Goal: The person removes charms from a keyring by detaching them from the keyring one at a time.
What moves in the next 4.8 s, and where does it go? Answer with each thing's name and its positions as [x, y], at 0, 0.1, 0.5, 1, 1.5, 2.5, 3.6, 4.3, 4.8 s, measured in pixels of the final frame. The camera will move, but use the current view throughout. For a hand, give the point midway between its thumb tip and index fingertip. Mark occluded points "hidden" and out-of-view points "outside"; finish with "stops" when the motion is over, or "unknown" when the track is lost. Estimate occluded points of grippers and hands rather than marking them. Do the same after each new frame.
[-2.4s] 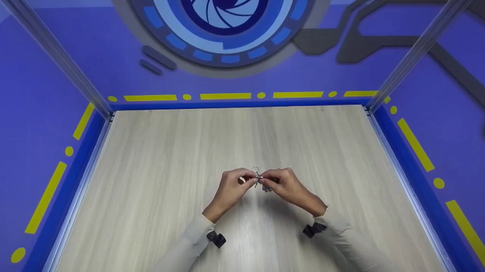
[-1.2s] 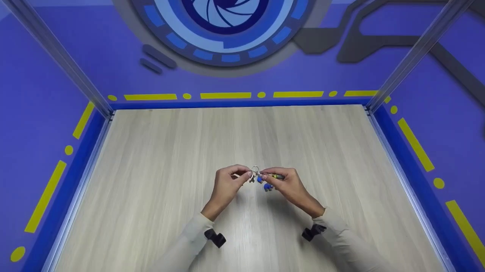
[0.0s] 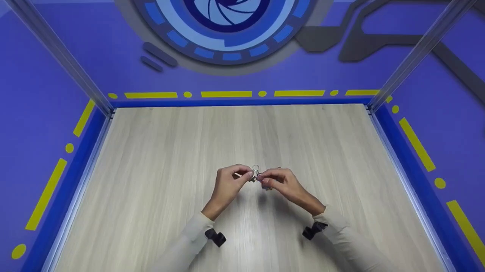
dark green and blue charm: [263, 179] [263, 182] [260, 185] [258, 186] [257, 184] [256, 186] [258, 182] [258, 189] [261, 188]

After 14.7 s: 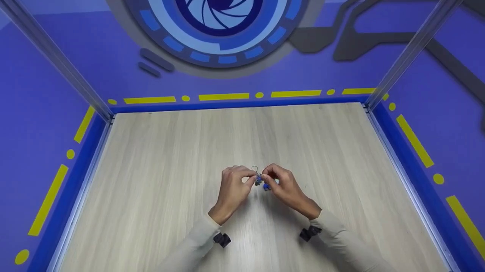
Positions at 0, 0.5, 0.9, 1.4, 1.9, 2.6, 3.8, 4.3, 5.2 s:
dark green and blue charm: [258, 182] [257, 189] [256, 193] [253, 186] [257, 184] stops

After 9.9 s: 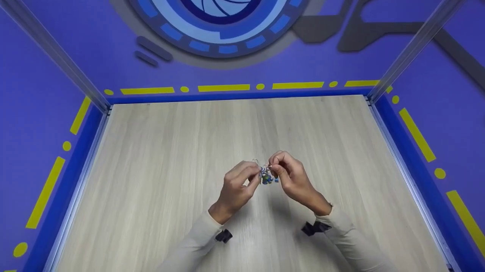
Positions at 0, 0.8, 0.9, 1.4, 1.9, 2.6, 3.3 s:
metal keyring with silver key: [260, 175] [259, 179] [259, 179] [256, 174] [258, 180] [239, 188] [237, 180]
dark green and blue charm: [266, 178] [264, 180] [264, 180] [267, 173] [270, 167] [293, 183] [290, 178]
left hand: [262, 174] [266, 178] [265, 178] [260, 171] [260, 177] [241, 186] [239, 174]
right hand: [274, 171] [274, 171] [274, 170] [273, 171] [278, 166] [298, 180] [292, 167]

